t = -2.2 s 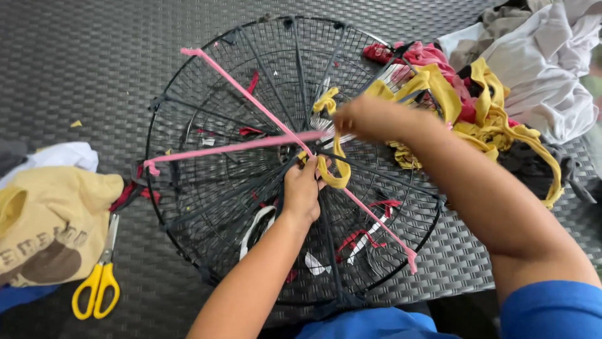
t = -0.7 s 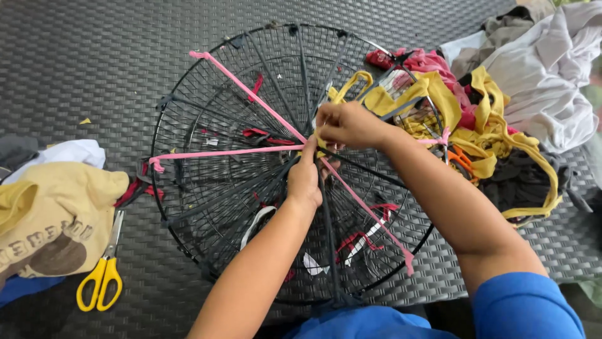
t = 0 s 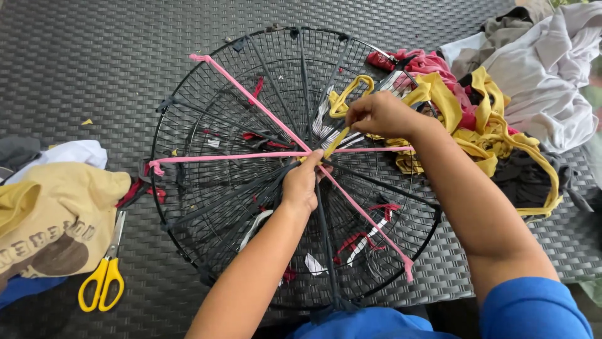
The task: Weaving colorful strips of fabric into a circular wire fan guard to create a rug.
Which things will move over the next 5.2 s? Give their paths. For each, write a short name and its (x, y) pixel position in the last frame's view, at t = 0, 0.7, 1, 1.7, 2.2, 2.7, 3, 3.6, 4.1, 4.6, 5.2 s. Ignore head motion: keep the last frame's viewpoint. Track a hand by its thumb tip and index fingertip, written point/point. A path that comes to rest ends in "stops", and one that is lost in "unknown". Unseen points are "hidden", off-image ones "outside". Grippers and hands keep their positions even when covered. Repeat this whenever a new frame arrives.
yellow fabric strip: (339, 137) (349, 152) (356, 141) (354, 145) (346, 149) (345, 159) (345, 155) (243, 90) (271, 111) (284, 110) (292, 116)
left hand: (320, 152)/(311, 151) (326, 157)/(318, 152) (322, 156)/(316, 156) (322, 155)/(314, 154) (320, 156)/(313, 155) (323, 155)/(316, 152) (322, 155)/(316, 155) (274, 117)/(281, 103) (307, 131)/(298, 120) (267, 89)/(267, 107) (306, 145)/(294, 136)
right hand: (356, 131)/(351, 124) (364, 155)/(360, 149) (369, 114)/(369, 105) (342, 97)/(345, 91) (348, 142)/(352, 140) (330, 157)/(330, 134) (335, 140)/(339, 133) (251, 81)/(245, 75) (340, 143)/(339, 147) (322, 144)/(323, 134) (313, 131)/(311, 128)

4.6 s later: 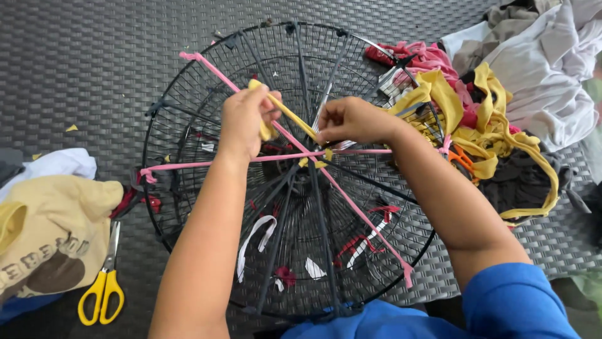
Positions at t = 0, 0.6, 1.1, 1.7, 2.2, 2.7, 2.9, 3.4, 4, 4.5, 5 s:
yellow fabric strip: (282, 109) (290, 114) (291, 120) (293, 118) (325, 102) (326, 107) (337, 106) (315, 130) (300, 113) (306, 105) (321, 110)
left hand: (263, 87)/(264, 106) (305, 145)/(293, 135) (304, 149)/(297, 140) (300, 132)/(297, 123) (332, 109)/(321, 102) (318, 102)/(334, 95) (290, 98)/(282, 71) (304, 127)/(314, 119) (305, 120)/(303, 105) (308, 108)/(305, 107) (300, 123)/(292, 71)
right hand: (323, 144)/(324, 132) (313, 129)/(311, 126) (326, 161)/(322, 145) (327, 156)/(325, 150) (321, 115)/(313, 83) (327, 106)/(320, 88) (342, 95)/(342, 69) (310, 110)/(319, 110) (313, 114)/(310, 109) (316, 112)/(313, 107) (328, 104)/(330, 94)

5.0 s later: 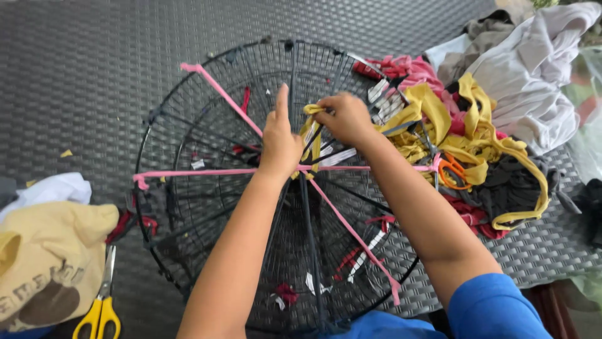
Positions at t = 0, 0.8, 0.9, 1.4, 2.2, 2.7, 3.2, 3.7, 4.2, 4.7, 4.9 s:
yellow fabric strip: (311, 122) (236, 140) (247, 149) (293, 165) (304, 167) (282, 163) (272, 174) (281, 142) (292, 118) (287, 137) (288, 135)
left hand: (291, 137)/(281, 87) (231, 121)/(227, 114) (234, 99)/(243, 106) (295, 163)/(296, 161) (299, 156)/(295, 158) (272, 172)/(275, 156) (264, 190)/(256, 175) (277, 139)/(263, 135) (278, 139)/(275, 128) (275, 138)/(272, 135) (287, 144)/(280, 136)
right hand: (317, 117)/(319, 107) (317, 152)/(312, 151) (314, 154)/(309, 154) (326, 162)/(325, 156) (314, 161)/(316, 158) (316, 157)/(321, 155) (302, 139)/(298, 135) (284, 164)/(266, 111) (307, 108)/(293, 90) (286, 137)/(285, 134) (295, 135)/(280, 140)

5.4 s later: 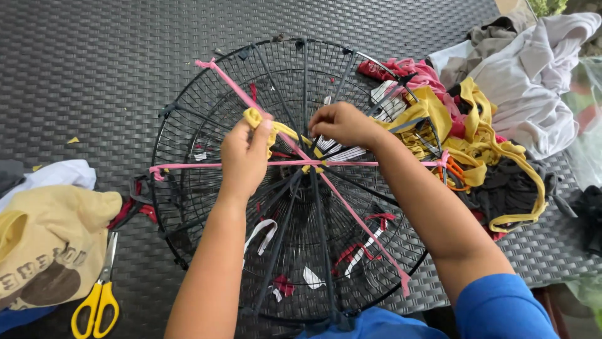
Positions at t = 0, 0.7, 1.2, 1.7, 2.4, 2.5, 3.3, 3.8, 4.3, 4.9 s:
yellow fabric strip: (265, 126) (287, 152) (283, 166) (278, 158) (272, 148) (278, 160) (279, 168) (281, 174) (298, 191) (309, 137)
left hand: (267, 124)/(270, 120) (289, 155)/(287, 159) (271, 173)/(270, 179) (277, 133)/(259, 114) (270, 161)/(260, 135) (278, 158)/(266, 135) (274, 176)/(275, 175) (273, 188)/(267, 194) (291, 211)/(289, 219) (273, 162)/(278, 157)
right hand: (317, 131)/(311, 130) (310, 147)/(306, 140) (314, 140)/(312, 135) (278, 161)/(254, 129) (274, 151)/(272, 141) (275, 154)/(275, 152) (300, 153)/(288, 145) (299, 152)/(292, 146) (299, 149)/(292, 144) (309, 144)/(310, 134)

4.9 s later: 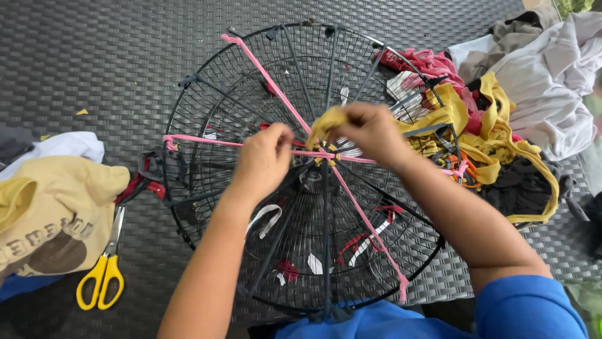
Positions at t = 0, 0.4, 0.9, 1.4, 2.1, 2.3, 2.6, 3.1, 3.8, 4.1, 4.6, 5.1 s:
yellow fabric strip: (325, 122) (301, 143) (290, 155) (283, 163) (330, 159) (341, 160) (318, 162) (329, 167) (324, 165) (326, 165) (359, 174) (359, 174)
left hand: (287, 146)/(292, 141) (275, 178)/(275, 168) (285, 170)/(280, 167) (287, 157)/(284, 156) (284, 160)/(286, 155) (295, 160)/(296, 153) (303, 163)/(304, 159) (299, 155)/(299, 159) (312, 157)/(314, 140) (312, 152)/(315, 141) (316, 151)/(311, 139) (314, 156)/(314, 131)
right hand: (325, 130)/(327, 120) (307, 146)/(303, 134) (298, 163)/(275, 125) (294, 165)/(278, 157) (360, 138)/(353, 148) (343, 158)/(350, 146) (319, 175)/(322, 164) (350, 177)/(354, 173) (331, 176)/(341, 174) (337, 179)/(344, 175) (323, 157)/(322, 153) (330, 155)/(335, 151)

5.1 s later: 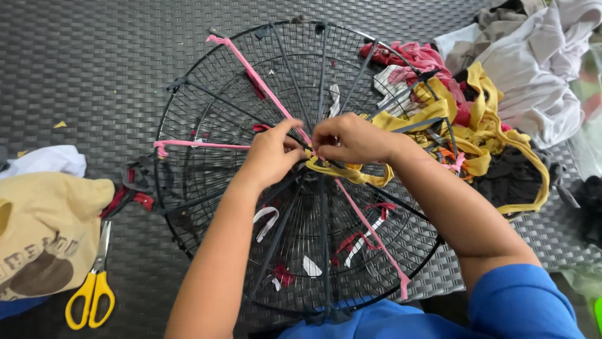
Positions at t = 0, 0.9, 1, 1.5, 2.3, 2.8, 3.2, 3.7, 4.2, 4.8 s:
round black wire fan guard strung with fabric spokes: (309, 166) (311, 168) (308, 166) (298, 146) (292, 141) stops
yellow fabric strip: (353, 175) (315, 167) (317, 163) (311, 152) (344, 146) (294, 146) (336, 141) (319, 114) (294, 138) (323, 106)
left hand: (304, 158)/(303, 132) (296, 151)/(299, 153) (295, 150)/(298, 152) (291, 135)/(293, 136) (290, 145)/(288, 134) (291, 139)/(289, 133) (294, 146)/(292, 136) (282, 133)/(285, 134) (282, 144)/(285, 134) (278, 157)/(276, 144)
right hand: (319, 157)/(324, 152) (323, 178)/(335, 178) (324, 165)/(335, 167) (321, 173)/(325, 156) (365, 139)/(350, 125) (300, 158)/(308, 152) (362, 144)/(355, 138) (335, 125)/(312, 122) (302, 172)/(299, 169) (355, 83)/(356, 70)

